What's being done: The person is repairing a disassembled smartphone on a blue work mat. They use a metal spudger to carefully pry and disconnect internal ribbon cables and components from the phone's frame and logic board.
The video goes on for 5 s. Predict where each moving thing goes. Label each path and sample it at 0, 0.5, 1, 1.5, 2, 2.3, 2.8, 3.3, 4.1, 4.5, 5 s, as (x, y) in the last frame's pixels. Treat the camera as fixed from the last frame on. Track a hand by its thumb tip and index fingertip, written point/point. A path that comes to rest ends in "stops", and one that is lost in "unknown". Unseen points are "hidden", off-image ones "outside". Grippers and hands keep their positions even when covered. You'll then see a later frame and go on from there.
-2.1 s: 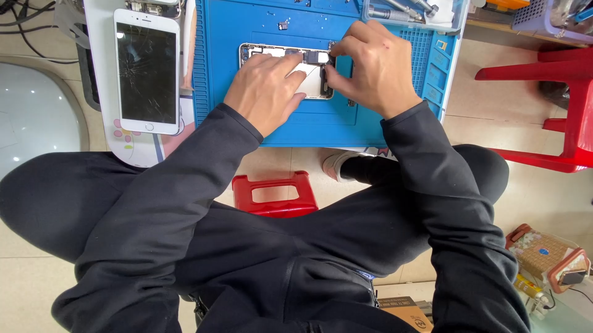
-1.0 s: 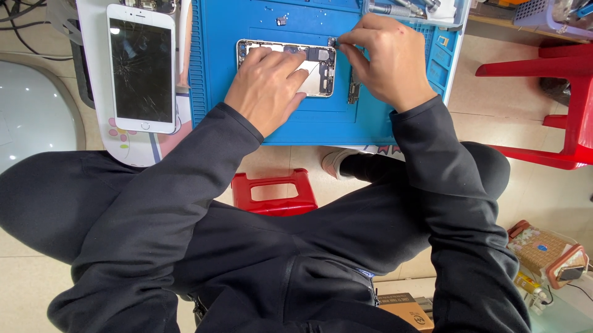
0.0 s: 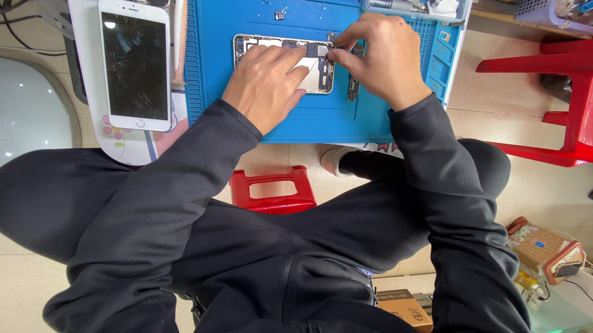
left hand: (303, 89)/(304, 68) (303, 90)/(304, 67) (300, 81)/(304, 67) (305, 71)/(311, 53) (296, 63)/(307, 51) (296, 69)/(310, 49) (311, 79)/(312, 50) (315, 77)/(309, 53) (312, 79)/(316, 58) (312, 81)/(315, 58) (313, 86)/(314, 51)
right hand: (330, 50)/(335, 45) (334, 44)/(336, 42) (331, 46)/(336, 44) (332, 46)/(335, 43) (335, 48)/(331, 44) (369, 37)/(364, 34) (335, 76)/(334, 60) (326, 81)/(331, 59) (327, 82)/(336, 59) (326, 84)/(335, 57) (336, 55)/(338, 61)

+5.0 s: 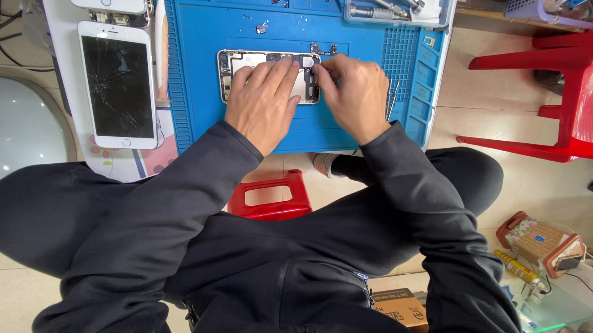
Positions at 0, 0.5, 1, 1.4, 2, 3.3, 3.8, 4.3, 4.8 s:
metal curved tweezers: (393, 99) (393, 99) (393, 99) (393, 99) (393, 99) (409, 89) (425, 74) (425, 65) (421, 63)
left hand: (297, 96)/(296, 63) (301, 101)/(295, 63) (303, 99)/(295, 65) (311, 111)/(294, 68) (319, 108)/(303, 65) (313, 92)/(308, 67) (311, 93)/(307, 65) (307, 85)/(310, 63) (302, 90)/(313, 63)
right hand: (318, 66)/(321, 71) (320, 65)/(327, 78) (319, 64)/(326, 76) (319, 64)/(327, 77) (320, 64)/(328, 78) (406, 95)/(411, 93) (435, 69)/(426, 63) (404, 68)/(406, 58) (397, 55)/(398, 64)

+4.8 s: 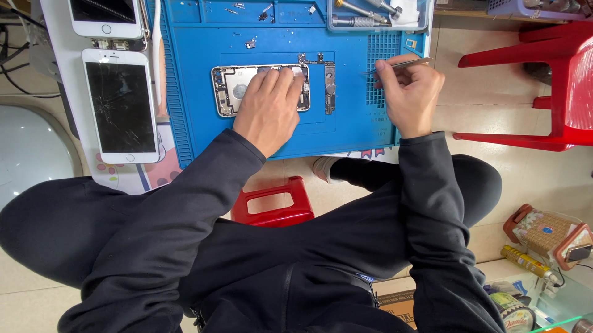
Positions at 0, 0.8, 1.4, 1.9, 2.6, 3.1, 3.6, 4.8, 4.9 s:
metal curved tweezers: (400, 66) (398, 60) (391, 62) (331, 75) (341, 73) (316, 94) (318, 90) (313, 88) (313, 88)
left hand: (292, 99)/(300, 73) (294, 96)/(300, 76) (302, 92)/(302, 72) (289, 86)/(284, 92) (283, 85)/(288, 88) (280, 87)/(289, 85) (280, 87)/(287, 87) (276, 85)/(291, 76) (278, 84)/(290, 77)
right hand: (377, 60)/(380, 68) (378, 53)/(380, 60) (368, 55)/(367, 61) (308, 76)/(310, 87) (320, 70)/(322, 83) (302, 91)/(310, 93) (303, 87)/(310, 91) (299, 83)/(311, 91) (300, 83)/(310, 91)

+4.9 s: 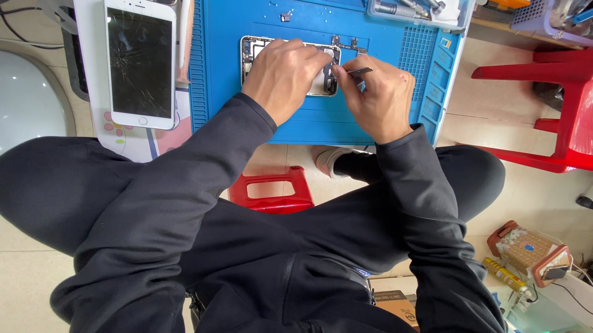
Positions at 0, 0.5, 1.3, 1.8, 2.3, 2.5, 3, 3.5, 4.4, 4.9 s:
metal curved tweezers: (353, 72) (370, 65) (367, 58) (364, 60) (363, 60) (361, 60) (367, 57) (368, 54) (367, 47) (367, 47)
right hand: (338, 65)/(347, 75) (351, 59)/(355, 64) (349, 53)/(356, 57) (347, 55)/(356, 61) (346, 55)/(356, 62) (345, 55)/(355, 62) (348, 53)/(356, 56) (349, 50)/(356, 55) (347, 47)/(357, 52) (345, 48)/(358, 54)

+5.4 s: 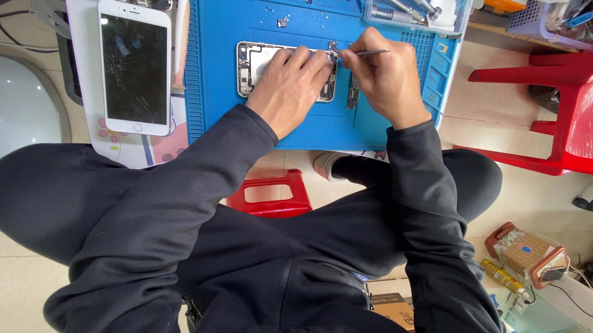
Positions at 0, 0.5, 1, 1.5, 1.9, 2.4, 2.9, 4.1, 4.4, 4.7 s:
left hand: (311, 74)/(323, 63) (311, 74)/(323, 64) (310, 75)/(322, 65) (309, 74)/(323, 65) (308, 75)/(322, 65) (309, 75)/(322, 65) (310, 75)/(322, 63) (314, 72)/(314, 74) stops

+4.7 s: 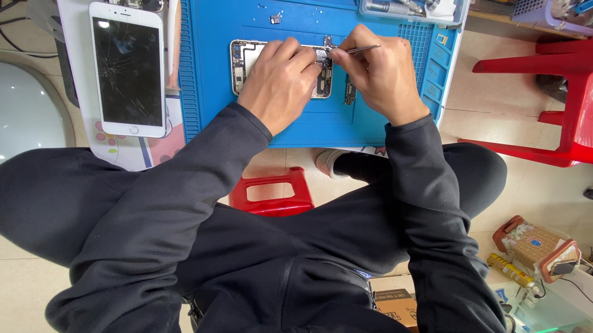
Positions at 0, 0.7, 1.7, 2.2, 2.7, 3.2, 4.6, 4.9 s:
metal curved tweezers: (355, 51) (356, 52) (356, 55) (373, 32) (374, 31) (373, 31) (378, 34) (378, 53)
left hand: (310, 68)/(313, 69) (311, 70)/(313, 69) (312, 71)/(313, 67) (312, 72)/(315, 67) (312, 71)/(316, 68) (311, 71)/(315, 68) (311, 74)/(319, 58) (327, 96)/(319, 57)
right hand: (332, 52)/(347, 56) (332, 54)/(346, 55) (330, 56)/(343, 59) (353, 26)/(354, 43) (354, 21)/(352, 50) (351, 22)/(350, 46) (362, 26)/(359, 31) (361, 47)/(352, 43)

